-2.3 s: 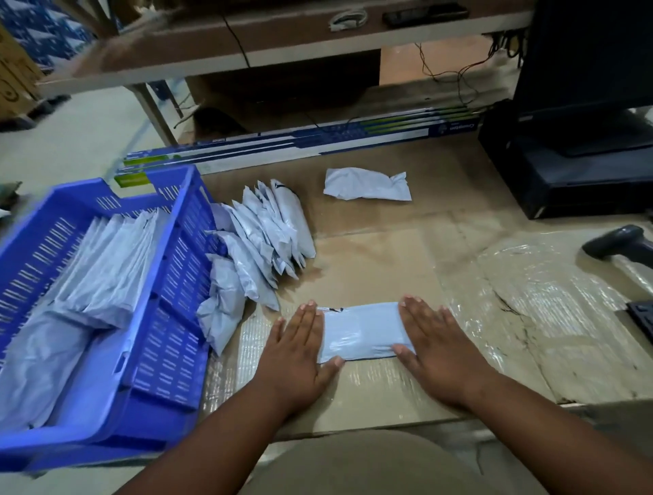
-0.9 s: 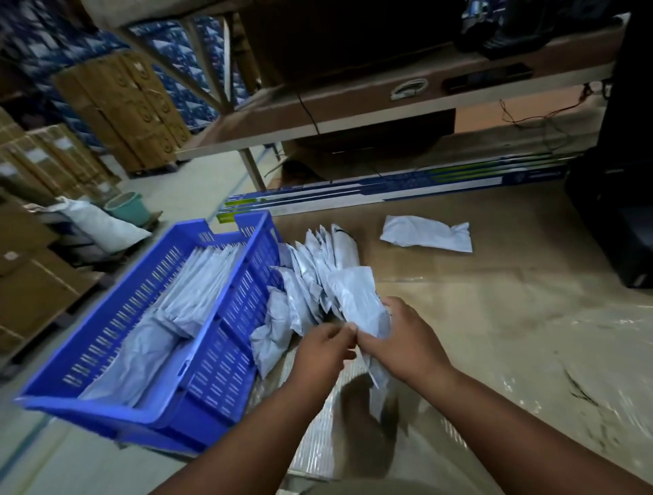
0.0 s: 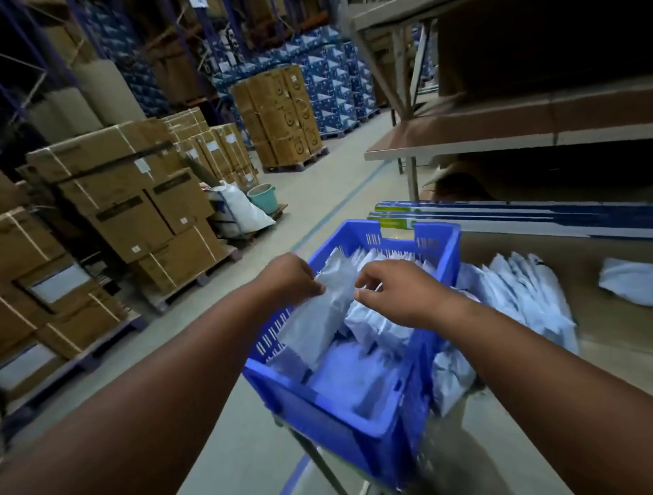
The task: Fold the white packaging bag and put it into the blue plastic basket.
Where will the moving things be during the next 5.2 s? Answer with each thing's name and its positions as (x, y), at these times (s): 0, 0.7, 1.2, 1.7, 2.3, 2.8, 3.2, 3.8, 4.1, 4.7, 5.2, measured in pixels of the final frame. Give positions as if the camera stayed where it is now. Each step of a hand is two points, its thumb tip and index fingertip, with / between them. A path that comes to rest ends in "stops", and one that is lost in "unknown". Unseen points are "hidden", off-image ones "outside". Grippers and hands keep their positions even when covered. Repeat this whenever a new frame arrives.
white packaging bag: (318, 311) (303, 355) (317, 351) stops
white packaging bag: (630, 281) (630, 281) (630, 281) (630, 281) (630, 281) (633, 295) (629, 386) outside outside outside outside
left hand: (324, 288)/(310, 293) (299, 336)/(296, 335) (337, 314)/(321, 310) (609, 324)/(579, 311) outside outside outside outside/(626, 483) outside/(642, 481) outside outside
right hand: (356, 292)/(361, 291) (342, 307)/(349, 306) (364, 300)/(363, 296) outside outside outside outside outside outside outside outside

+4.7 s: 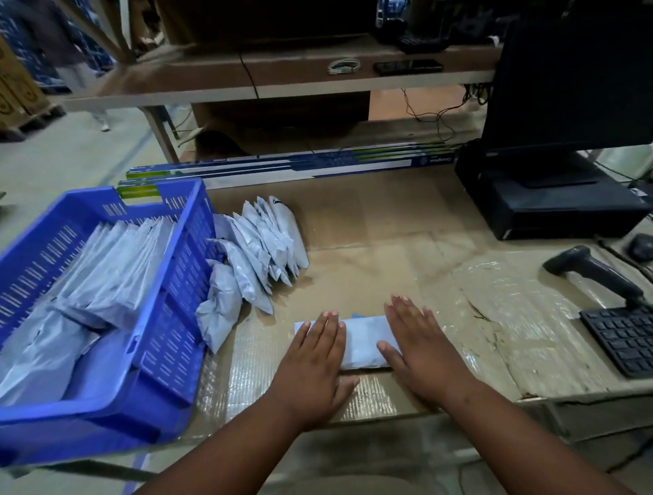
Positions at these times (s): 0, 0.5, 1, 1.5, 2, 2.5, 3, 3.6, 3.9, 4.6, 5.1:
white packaging bag: (362, 342) (350, 348) (350, 354) (351, 349) (346, 353) (353, 351) (351, 349) (348, 351) (359, 346) stops
left hand: (353, 374)/(339, 326) (382, 364)/(373, 320) (377, 369)/(371, 324) (372, 361)/(369, 322) (363, 342)/(355, 313) (361, 342)/(355, 310) (342, 347)/(330, 319) (336, 353)/(321, 314) (334, 389)/(324, 344) (359, 371)/(344, 328) (352, 369)/(347, 331)
right hand: (384, 340)/(390, 301) (381, 352)/(383, 323) (382, 353)/(383, 317) (372, 317)/(373, 299) (372, 326)/(376, 303) (370, 323)/(372, 299) (350, 332)/(359, 312) (354, 326)/(359, 301) (345, 366)/(339, 329) (374, 374)/(366, 341) (402, 364)/(397, 334)

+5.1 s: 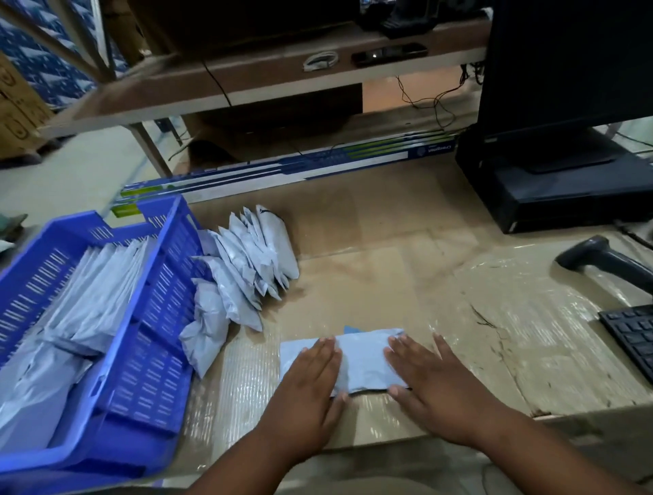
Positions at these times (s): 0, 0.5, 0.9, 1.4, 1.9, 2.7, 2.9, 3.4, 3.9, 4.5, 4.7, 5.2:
white packaging bag: (352, 362) (342, 361) (342, 361) (345, 359) (329, 344) (46, 338) (47, 380) (86, 376) (66, 375) (34, 396) stops
white packaging bag: (205, 328) (205, 328) (205, 328) (205, 328) (205, 328) (205, 328) (205, 328) (205, 328) (205, 328) (205, 328) (205, 328) (212, 310)
left hand: (341, 390)/(336, 348) (316, 380)/(306, 342) (320, 370)/(313, 331) (320, 370)/(303, 324) (310, 343)/(292, 336) outside outside outside (5, 444)/outside (161, 279)/(125, 274) (232, 272)/(203, 267) (208, 323)/(198, 312)
right hand: (395, 383)/(391, 348) (358, 381)/(364, 337) (358, 366)/(359, 327) (377, 364)/(378, 324) (369, 342)/(367, 345) (38, 283)/(20, 277) (30, 330)/(22, 329) (79, 341)/(70, 350) (57, 337)/(52, 337) (178, 246)/(176, 241) (256, 243)/(257, 237) (253, 320)/(253, 315)

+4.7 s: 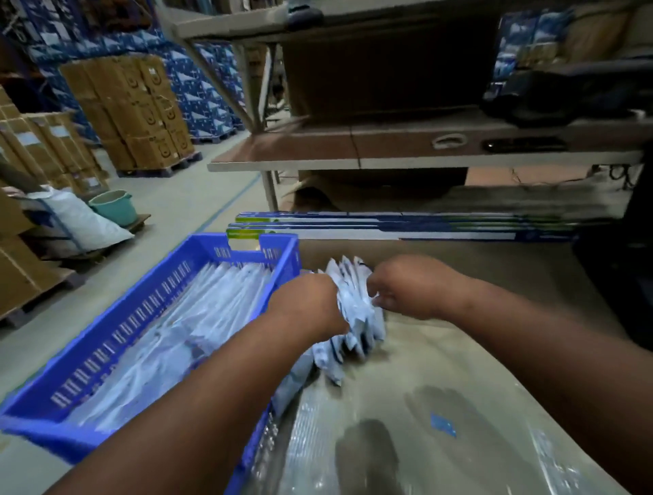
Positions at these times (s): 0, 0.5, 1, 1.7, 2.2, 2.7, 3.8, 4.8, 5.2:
white packaging bag: (294, 380) (302, 350) (321, 350) (441, 417) (433, 438) (428, 447) (444, 452) (437, 445) (448, 451)
left hand: (342, 324)/(321, 313) (303, 365)/(294, 350) (298, 379)/(302, 366) (398, 411)/(399, 408) (392, 459)/(391, 431) (423, 478)/(407, 416) (415, 455)/(407, 409) (448, 460)/(435, 409) (454, 464)/(438, 408)
right hand: (371, 301)/(372, 296) (345, 375)/(343, 370) (370, 336)/(366, 326) (459, 452)/(446, 395) (482, 425)/(476, 386) (442, 468)/(441, 417) (429, 459)/(427, 414) (462, 473)/(458, 420) (485, 445)/(476, 405)

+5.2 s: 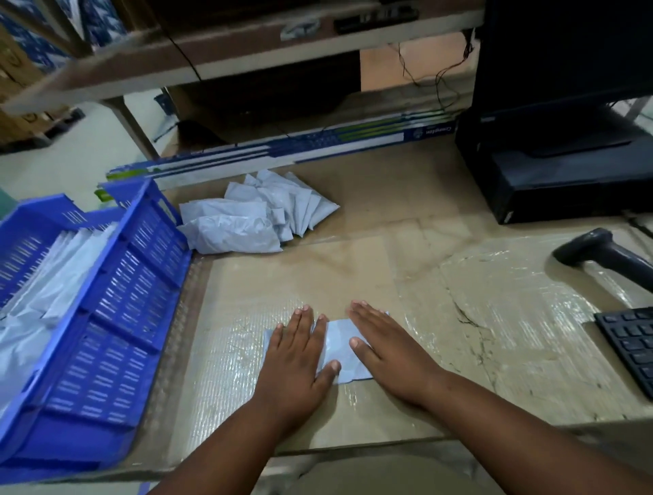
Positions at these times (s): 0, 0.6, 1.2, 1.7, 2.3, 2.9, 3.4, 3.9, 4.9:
white packaging bag: (337, 350) (330, 351) (328, 352) (329, 345) (335, 352) (324, 353) (346, 347) (282, 318) (25, 355)
left hand: (333, 360)/(319, 316) (346, 381)/(339, 331) (315, 390)/(298, 337) (322, 349)/(316, 312) (285, 361)/(268, 324) (296, 367)/(278, 325) (337, 348)/(333, 290) (277, 309)/(263, 297) outside
right hand: (352, 336)/(351, 304) (362, 377)/(356, 328) (321, 385)/(320, 330) (333, 361)/(314, 318) (381, 351)/(382, 307) (355, 360)/(350, 317) (370, 335)/(360, 297) (300, 287)/(300, 279) (22, 294)/(6, 290)

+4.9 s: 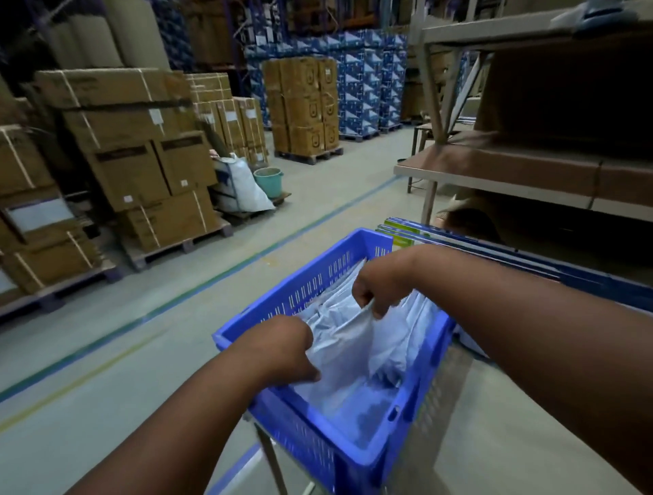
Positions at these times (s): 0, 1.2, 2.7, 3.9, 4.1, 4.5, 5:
white packaging bag: (339, 352) (320, 357) (305, 354) stops
white packaging bag: hidden hidden (640, 350) outside outside outside outside
glossy white packaging bag: hidden hidden (524, 350) (496, 384) stops
left hand: (315, 370)/(288, 357) (284, 372)/(282, 352) (591, 395)/(559, 385) outside outside outside outside
right hand: (378, 315)/(370, 305) (322, 330)/(319, 321) (630, 381)/(628, 374) outside outside outside outside

